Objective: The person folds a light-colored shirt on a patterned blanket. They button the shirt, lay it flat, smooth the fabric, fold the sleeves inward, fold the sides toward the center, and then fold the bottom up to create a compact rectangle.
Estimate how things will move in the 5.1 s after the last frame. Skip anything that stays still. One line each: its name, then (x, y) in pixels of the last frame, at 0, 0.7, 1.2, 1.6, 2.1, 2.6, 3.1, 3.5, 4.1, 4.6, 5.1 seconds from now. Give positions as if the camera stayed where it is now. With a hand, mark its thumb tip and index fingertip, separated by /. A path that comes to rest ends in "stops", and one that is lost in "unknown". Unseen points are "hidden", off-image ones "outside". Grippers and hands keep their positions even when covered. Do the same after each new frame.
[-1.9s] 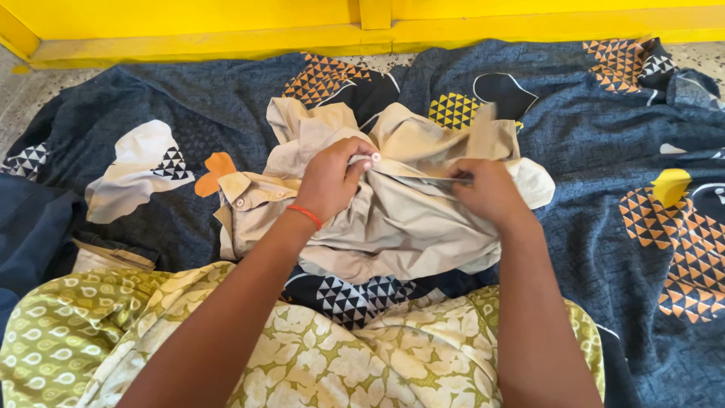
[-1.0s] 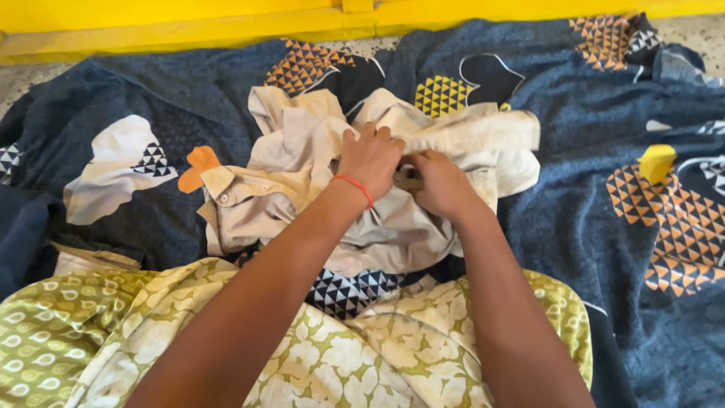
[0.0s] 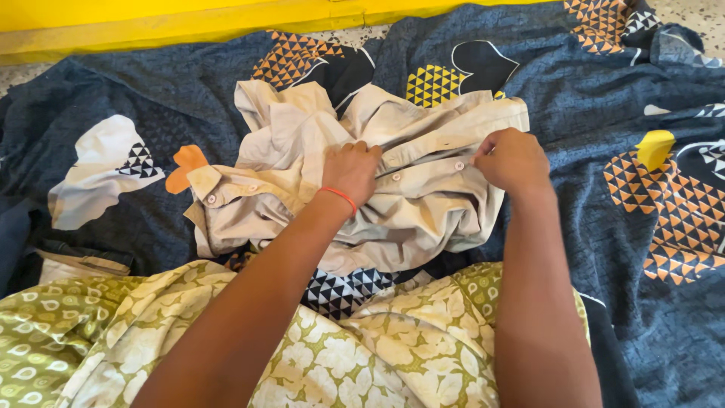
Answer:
left hand: (366, 171)/(371, 160) (375, 167)/(377, 161) (373, 155)/(381, 147) (377, 149)/(378, 144) (385, 146)/(390, 140) (388, 153)/(394, 143) (391, 154)/(395, 144) (387, 151)/(391, 141) (392, 146)/(391, 137) (391, 145)/(390, 140) (385, 147)/(386, 142)
right hand: (478, 165)/(484, 160) (392, 193)/(392, 187) (400, 166)/(402, 164) (400, 154)/(402, 146) (400, 153)/(397, 146) (401, 154)/(400, 148) (404, 158)/(401, 151) (398, 151)/(401, 135) (406, 146)/(409, 141) (400, 146)/(408, 139) (395, 150)/(402, 141)

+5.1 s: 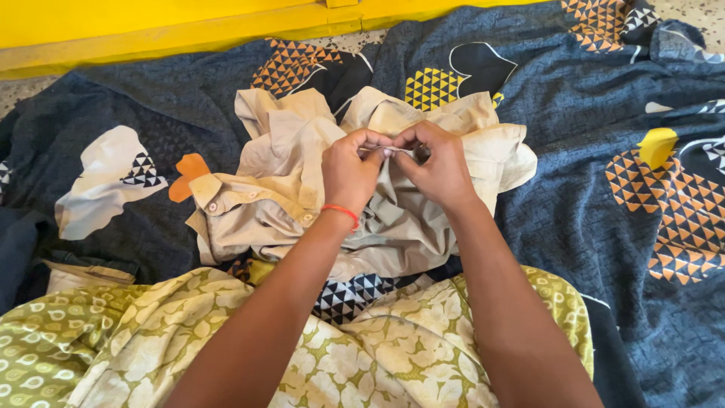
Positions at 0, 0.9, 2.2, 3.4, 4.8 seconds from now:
left hand: (386, 150)/(387, 145) (377, 143)/(383, 151) (413, 157)/(420, 146) (420, 150)/(420, 149) (426, 137)/(431, 127)
right hand: (395, 153)/(402, 143) (395, 156)/(392, 151) (439, 177)/(439, 172) (424, 210)/(420, 196) (438, 140)/(438, 133)

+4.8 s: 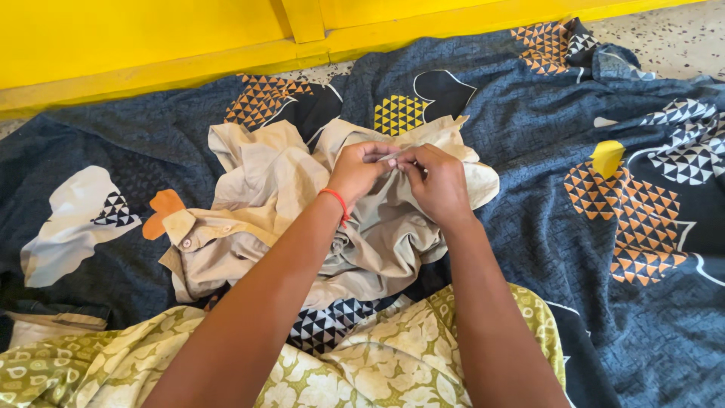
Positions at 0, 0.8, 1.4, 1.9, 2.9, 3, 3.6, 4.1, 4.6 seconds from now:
beige button-up shirt: (331, 213) (334, 213) (334, 209) (334, 212) (338, 213) (337, 212) (328, 218) (314, 199) (359, 248)
left hand: (393, 163)/(397, 153) (397, 172)/(394, 164) (395, 167)/(395, 163) (390, 165)/(386, 171) (343, 175)/(340, 173) (316, 175)/(313, 166) (264, 207)/(260, 191) (148, 178)/(152, 184) (243, 143)/(245, 123)
right hand: (402, 167)/(401, 160) (399, 172)/(406, 166) (401, 168)/(408, 162) (404, 168)/(404, 162) (428, 168)/(429, 161) (452, 170)/(451, 164) (427, 187)/(442, 170) (467, 146)/(473, 144) (367, 138)/(381, 118)

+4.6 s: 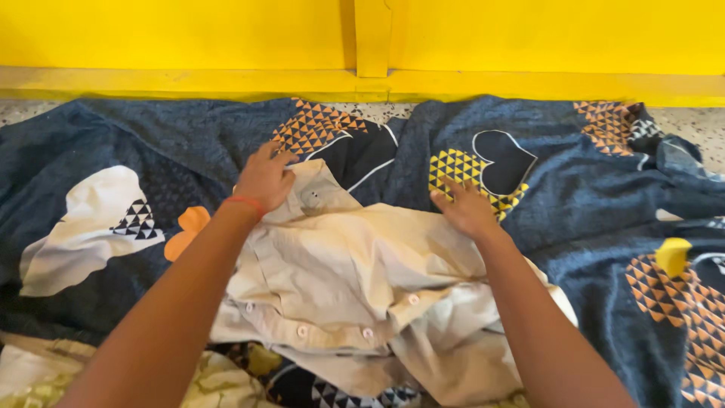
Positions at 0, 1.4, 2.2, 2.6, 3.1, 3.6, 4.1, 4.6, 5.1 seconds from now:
beige button-up shirt: (374, 283) (374, 283) (358, 261) (364, 272) (376, 262) (354, 49) (376, 186) (362, 223) (363, 208)
dark blue patterned blanket: (387, 266) (352, 226) (316, 285) stops
left hand: (293, 174)/(297, 153) (244, 136)/(207, 124) (227, 163)/(226, 161) (201, 275)/(180, 212) (208, 250)/(194, 228) outside (162, 185)/(152, 165) (231, 253)/(246, 236) (221, 210)/(225, 200)
right hand: (426, 190)/(438, 169) (424, 187)/(442, 132) (421, 228)/(430, 212) (450, 327)/(443, 269) (487, 300)/(471, 264) outside (491, 205)/(487, 153) (423, 269)/(413, 191) (440, 220)/(438, 197)

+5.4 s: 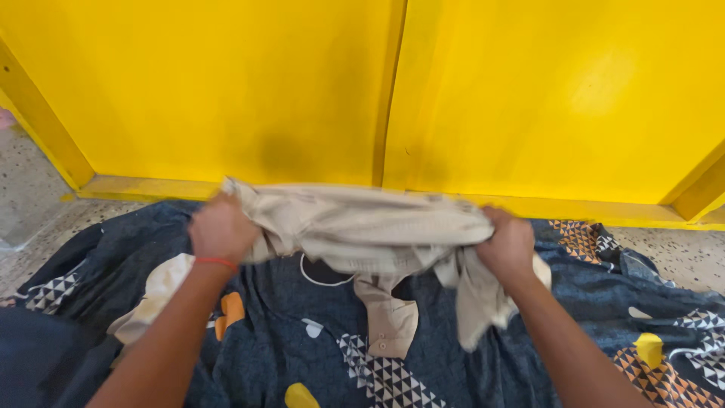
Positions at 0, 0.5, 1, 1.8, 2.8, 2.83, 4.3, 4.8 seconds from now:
beige button-up shirt: (374, 238) (350, 326) (349, 339) (337, 332) (355, 287) (355, 290) (361, 319) (366, 314)
left hand: (246, 218)/(235, 207) (243, 296)/(245, 275) (279, 329)/(280, 308) (244, 302)/(242, 267) (235, 379)/(219, 361) (236, 384)/(217, 366) (276, 260)/(255, 248) (207, 267)/(200, 264)
right hand: (472, 223)/(477, 208) (406, 329)/(399, 308) (410, 322)/(405, 296) (406, 309)/(394, 281) (513, 356)/(494, 325) (512, 371)/(489, 340) (478, 298)/(490, 286) (547, 266)/(549, 269)

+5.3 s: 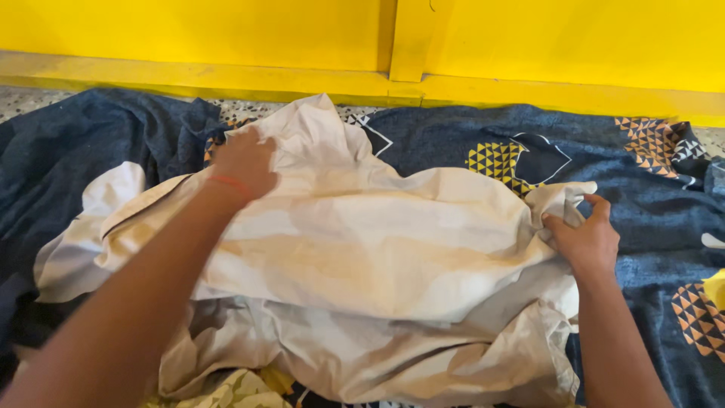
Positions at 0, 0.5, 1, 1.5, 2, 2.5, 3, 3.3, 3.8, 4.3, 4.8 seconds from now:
beige button-up shirt: (346, 255) (340, 226) (334, 229) (334, 222) (331, 255) (329, 233) (329, 233) (329, 233) (329, 233) (346, 245) (370, 238)
dark blue patterned blanket: (372, 281) (372, 281) (372, 281) (372, 281) (372, 281) (372, 281) (373, 264) (376, 268) (361, 274) stops
left hand: (275, 175)/(272, 149) (327, 158)/(329, 136) (293, 144)/(294, 140) (280, 131)/(274, 127) (329, 163)/(328, 155) (259, 124)/(240, 117) (250, 123)/(229, 116) (230, 135)/(226, 136) (336, 144)/(327, 123) (233, 135)/(218, 136) (223, 120)/(208, 103)
right hand: (545, 219)/(591, 198) (482, 222)/(512, 191) (488, 204)/(508, 183) (518, 180)/(536, 180) (401, 248)/(396, 211) (402, 249)/(395, 213) (404, 249)/(398, 214) (407, 251)/(398, 216) (408, 244)/(400, 214) (529, 179)/(532, 174) (514, 188)/(552, 146)

